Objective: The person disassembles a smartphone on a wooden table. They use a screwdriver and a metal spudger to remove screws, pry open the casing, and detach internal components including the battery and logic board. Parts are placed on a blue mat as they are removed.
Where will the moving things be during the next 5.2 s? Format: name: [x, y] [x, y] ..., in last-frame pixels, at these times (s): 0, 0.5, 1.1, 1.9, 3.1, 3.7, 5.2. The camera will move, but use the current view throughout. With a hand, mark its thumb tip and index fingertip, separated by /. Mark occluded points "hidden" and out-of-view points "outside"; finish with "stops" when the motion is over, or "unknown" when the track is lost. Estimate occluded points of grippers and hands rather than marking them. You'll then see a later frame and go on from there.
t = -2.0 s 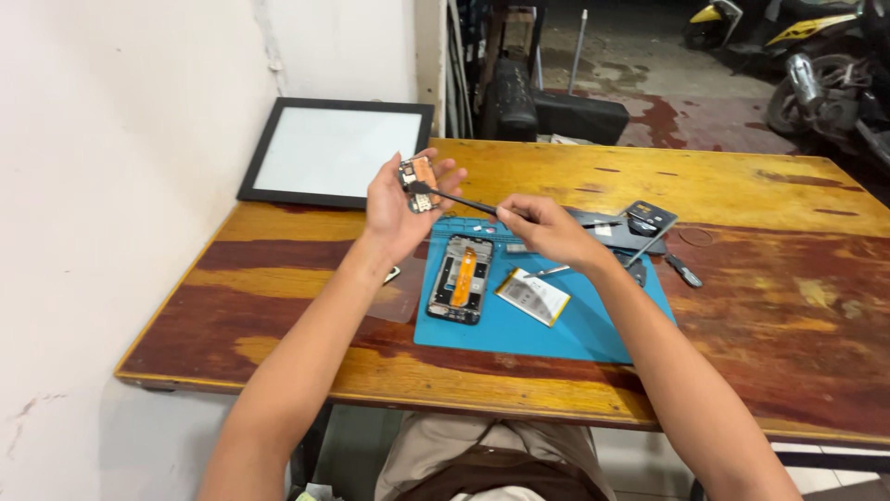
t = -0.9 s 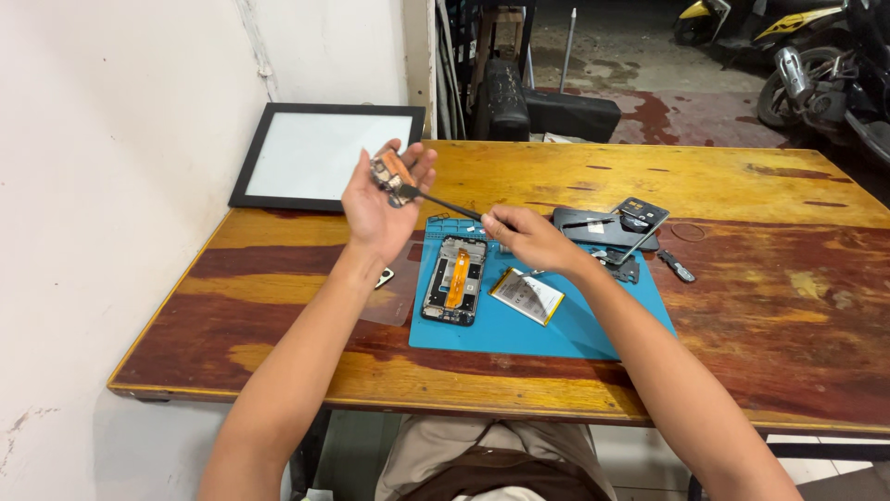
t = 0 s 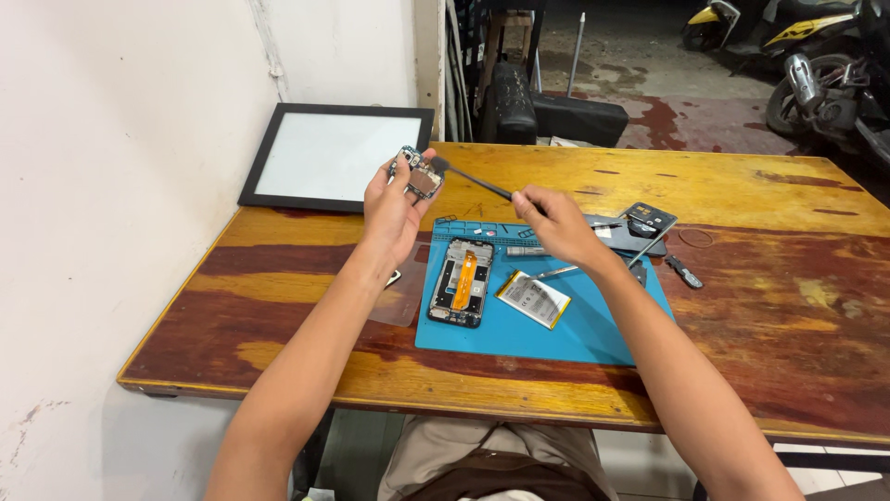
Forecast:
phone logic board: [417, 174] [419, 173] [428, 178] [435, 181] [435, 182] [432, 183] [422, 180]
black cleaning brush: [484, 184] [481, 195] [482, 173] [477, 179] [466, 204] [469, 189] [475, 199]
left hand: [399, 156]/[414, 152] [398, 158]/[419, 144] [407, 163]/[428, 149] [437, 178]/[447, 168] [435, 182]/[444, 169] [435, 179]/[445, 168] [384, 158]/[428, 155]
right hand: [514, 200]/[522, 221] [506, 201]/[514, 220] [505, 190]/[519, 216] [495, 195]/[508, 219] [495, 203]/[504, 215] [495, 203]/[509, 221] [503, 202]/[524, 218]

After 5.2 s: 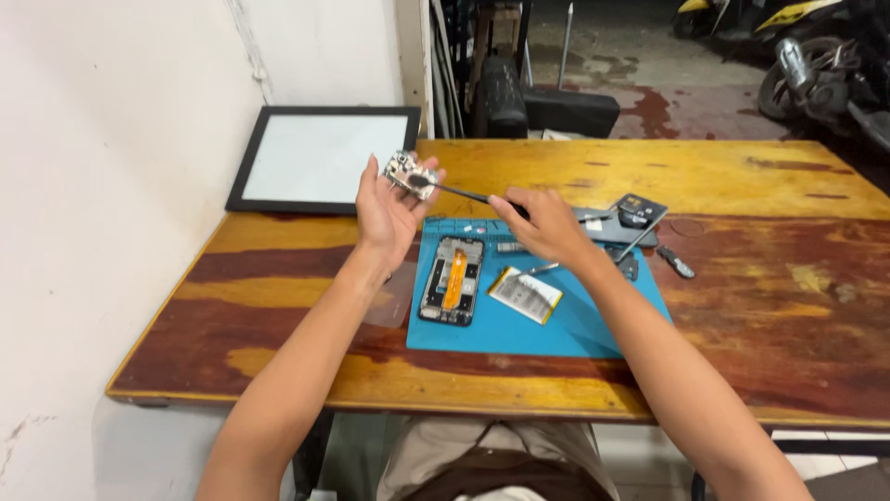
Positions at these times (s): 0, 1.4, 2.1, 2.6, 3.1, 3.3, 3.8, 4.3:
phone logic board: [412, 175] [409, 174] [419, 171] [433, 182] [421, 174] [419, 174] [412, 168] [421, 171]
black cleaning brush: [466, 193] [475, 176] [458, 189] [463, 189] [467, 197] [467, 196] [489, 169] [480, 185]
left hand: [372, 154]/[417, 150] [374, 152]/[417, 154] [390, 161]/[423, 153] [405, 171]/[435, 160] [390, 164]/[421, 153] [389, 165]/[421, 153] [380, 155]/[412, 152] [392, 161]/[419, 158]
right hand: [494, 196]/[516, 210] [496, 187]/[518, 207] [486, 198]/[507, 210] [488, 199]/[510, 213] [491, 201]/[514, 214] [492, 200]/[515, 213] [511, 181]/[532, 210] [502, 191]/[530, 219]

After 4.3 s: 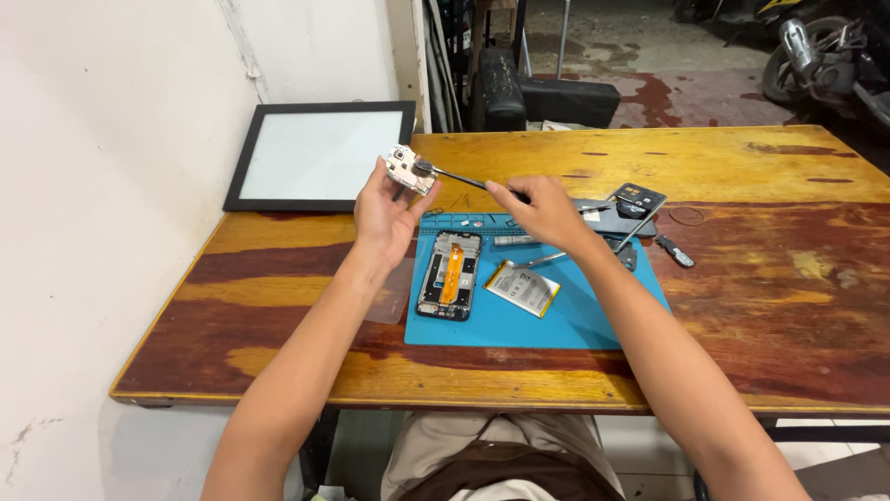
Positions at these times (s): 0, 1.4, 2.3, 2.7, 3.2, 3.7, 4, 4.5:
phone logic board: [410, 170] [418, 188] [409, 171] [401, 169] [434, 178] [449, 208] [455, 210] [460, 216]
black cleaning brush: [470, 181] [469, 183] [467, 187] [481, 173] [485, 173] [489, 185] [500, 213] [512, 222]
left hand: [380, 160]/[407, 156] [391, 168]/[422, 167] [380, 159]/[403, 159] [375, 157]/[400, 147] [449, 199]/[428, 141] [460, 233]/[451, 154] [461, 241]/[456, 156] [461, 248]/[472, 172]
right hand: [492, 186]/[522, 213] [490, 188]/[518, 215] [489, 186]/[515, 210] [501, 175]/[531, 206] [509, 174]/[544, 203] [512, 191]/[552, 213] [513, 207]/[554, 219] [530, 209]/[565, 220]

